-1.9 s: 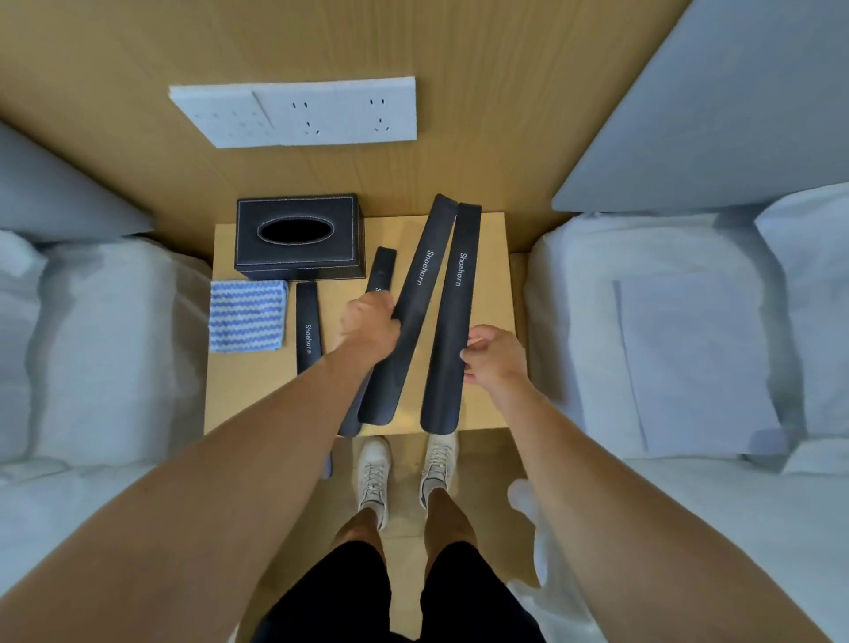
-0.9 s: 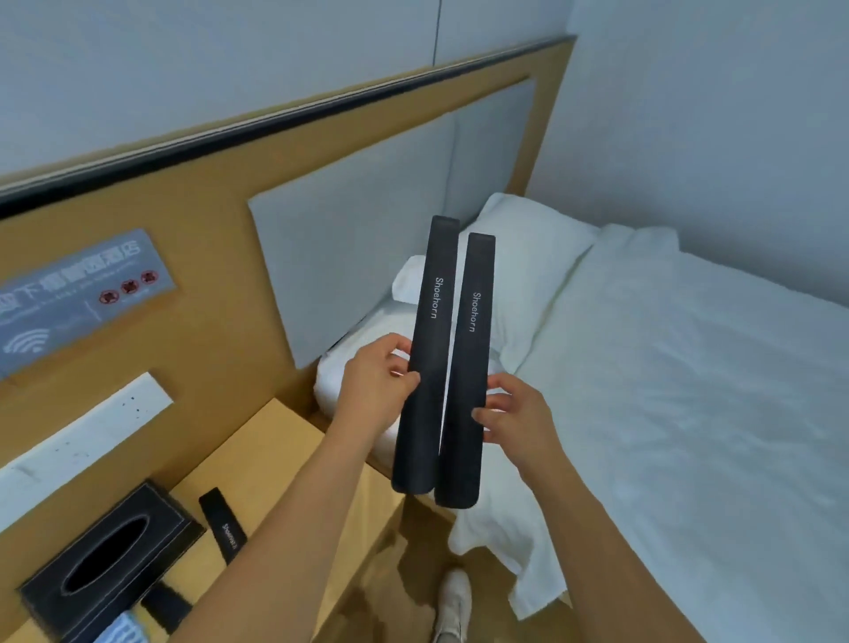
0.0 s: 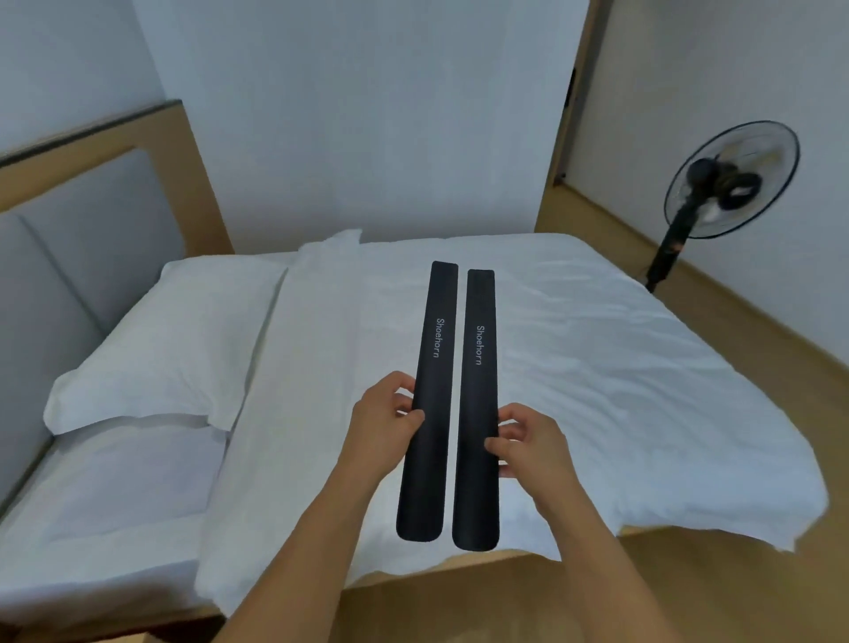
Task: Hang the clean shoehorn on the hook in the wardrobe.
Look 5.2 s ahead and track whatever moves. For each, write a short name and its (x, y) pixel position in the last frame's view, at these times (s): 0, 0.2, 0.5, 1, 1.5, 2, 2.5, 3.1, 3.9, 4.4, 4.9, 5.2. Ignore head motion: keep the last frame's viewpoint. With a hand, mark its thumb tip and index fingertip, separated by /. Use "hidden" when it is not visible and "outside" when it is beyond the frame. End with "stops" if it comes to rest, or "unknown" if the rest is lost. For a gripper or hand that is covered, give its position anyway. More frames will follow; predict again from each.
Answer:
black shoehorn: (432, 398) (565, 392) (752, 402) outside outside outside outside outside outside outside (780, 135) (749, 119)
black shoehorn: (478, 407) (607, 407) (794, 426) outside outside outside outside outside outside outside (787, 141) (751, 124)
left hand: (419, 414)/(423, 397) (547, 408)/(556, 390) (725, 414)/(740, 400) outside outside outside outside outside outside outside (778, 141)/(780, 135) (746, 124)/(748, 118)
right hand: (492, 447)/(486, 430) (619, 449)/(616, 431) (798, 474)/(802, 456) outside outside outside outside outside outside outside (791, 150)/(789, 145) (755, 133)/(754, 127)

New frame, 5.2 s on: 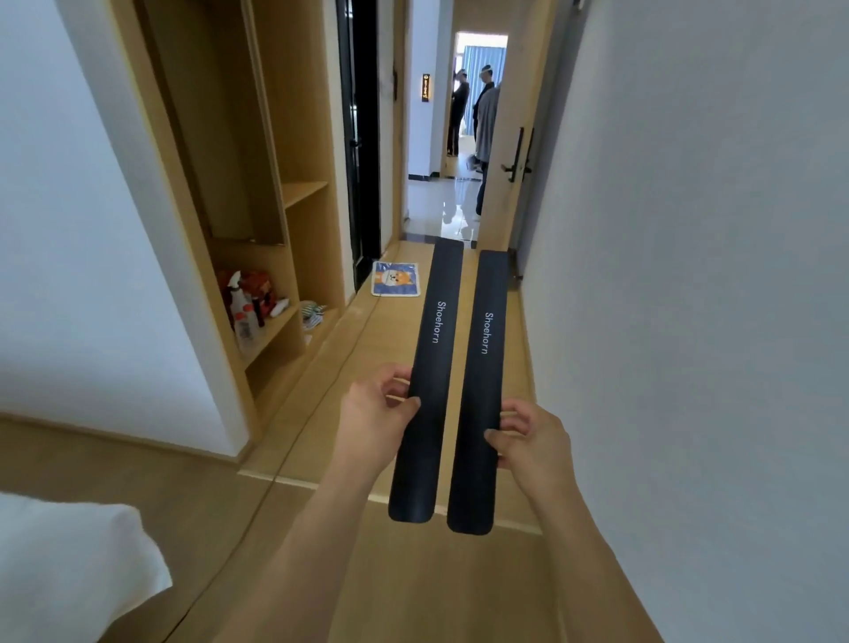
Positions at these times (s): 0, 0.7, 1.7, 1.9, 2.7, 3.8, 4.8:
black shoehorn: (431, 378) (431, 242) (386, 177) (374, 175) (300, 137) (209, 79) (166, 44)
black shoehorn: (483, 390) (453, 250) (398, 181) (385, 178) (307, 138) (228, 86) (207, 72)
left hand: (418, 398)/(421, 377) (425, 249)/(426, 240) (384, 185)/(384, 177) (372, 183)/(373, 175) (301, 145)/(299, 139) (207, 90)/(212, 82) (165, 55)/(170, 53)
right hand: (487, 431)/(487, 407) (456, 266)/(455, 255) (404, 194)/(402, 184) (391, 190)/(388, 180) (313, 147)/(312, 145) (232, 100)/(236, 92) (212, 85)/(215, 77)

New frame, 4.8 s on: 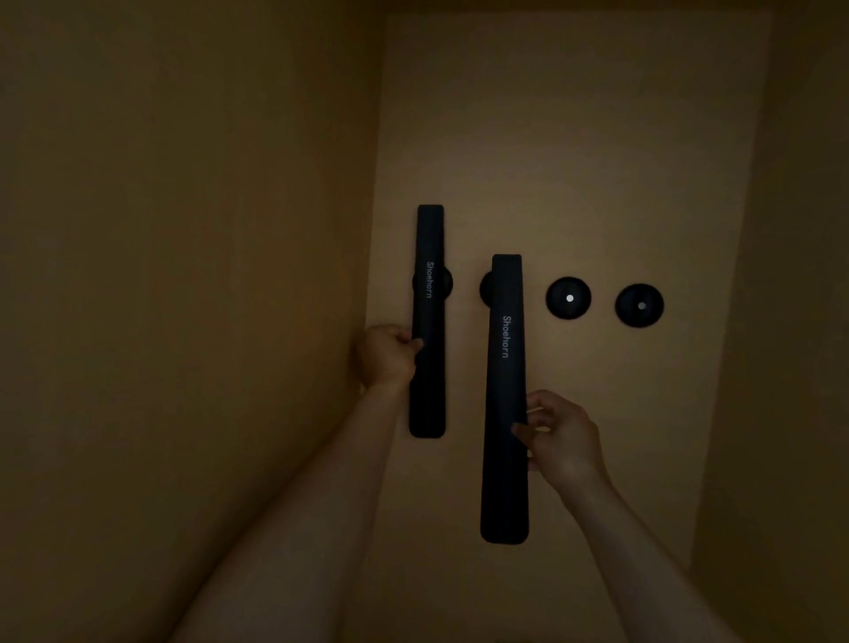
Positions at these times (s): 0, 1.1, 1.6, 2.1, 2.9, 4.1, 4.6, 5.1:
black shoehorn: (505, 395) (495, 337) (499, 330) stops
left hand: (419, 343)/(418, 341) (418, 330)/(406, 312) (423, 335)/(409, 319) (444, 348)/(423, 323) (444, 350)/(424, 324) (499, 417)/(475, 379) outside/(511, 606) unknown
right hand: (516, 431)/(512, 417) (503, 367)/(502, 364) (512, 360)/(513, 364) (515, 356)/(512, 356) (512, 356)/(511, 355) (535, 443)/(550, 406) outside/(592, 618) unknown

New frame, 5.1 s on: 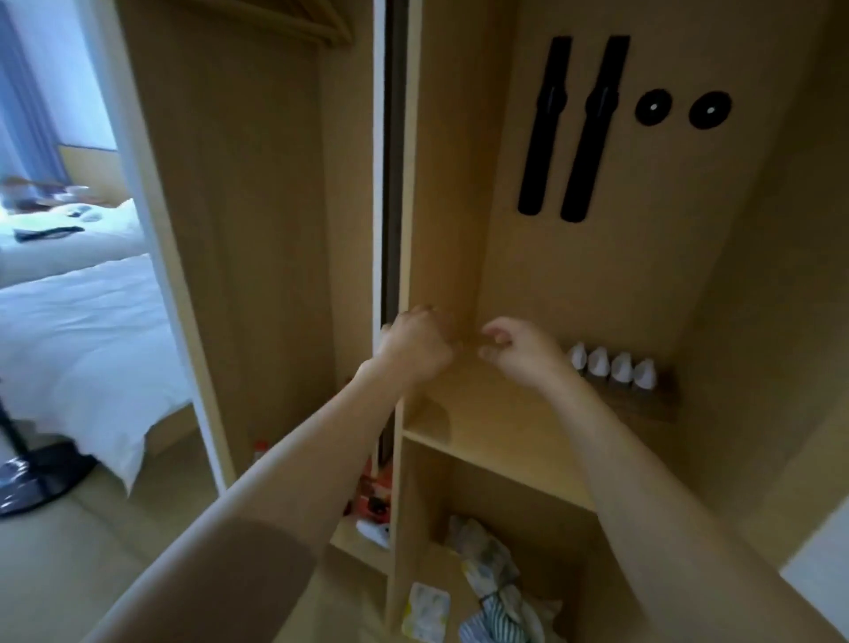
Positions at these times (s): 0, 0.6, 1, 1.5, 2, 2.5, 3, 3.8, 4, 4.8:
left hand: (458, 344)/(450, 318) outside outside outside outside outside outside outside outside outside
right hand: (477, 346)/(479, 330) (43, 480)/(54, 457) outside outside outside outside outside outside outside outside

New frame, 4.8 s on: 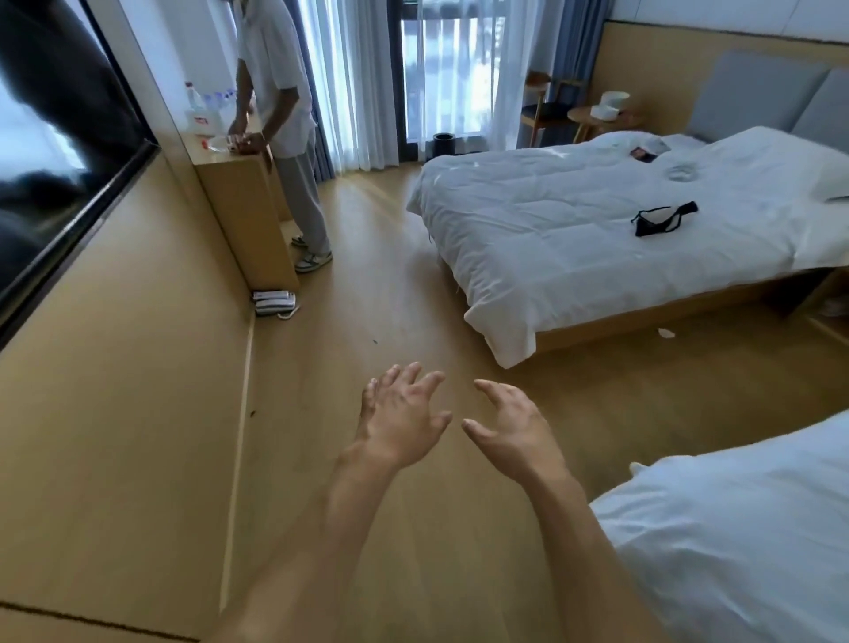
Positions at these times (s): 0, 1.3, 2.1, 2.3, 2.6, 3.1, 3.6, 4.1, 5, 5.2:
left hand: (450, 408)/(442, 369) (693, 237)/(705, 225) (826, 204)/(845, 191) outside outside outside outside outside outside outside
right hand: (464, 417)/(477, 378) (680, 245)/(705, 238) (822, 204)/(848, 200) outside outside outside outside outside outside outside

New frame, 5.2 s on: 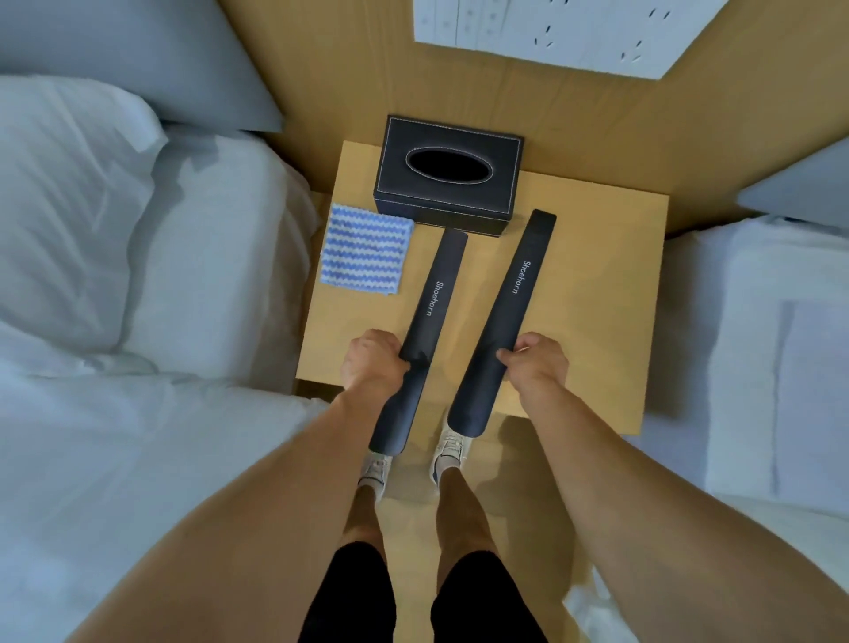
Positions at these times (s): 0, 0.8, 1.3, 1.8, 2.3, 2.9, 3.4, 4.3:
black shoehorn: (422, 341) (625, 301) outside hidden hidden hidden hidden hidden
black shoehorn: (507, 322) (736, 399) outside hidden hidden hidden hidden hidden
left hand: (405, 362)/(397, 362) (565, 326)/(557, 322) outside unknown
right hand: (499, 351)/(510, 355) (664, 440)/(680, 470) outside unknown

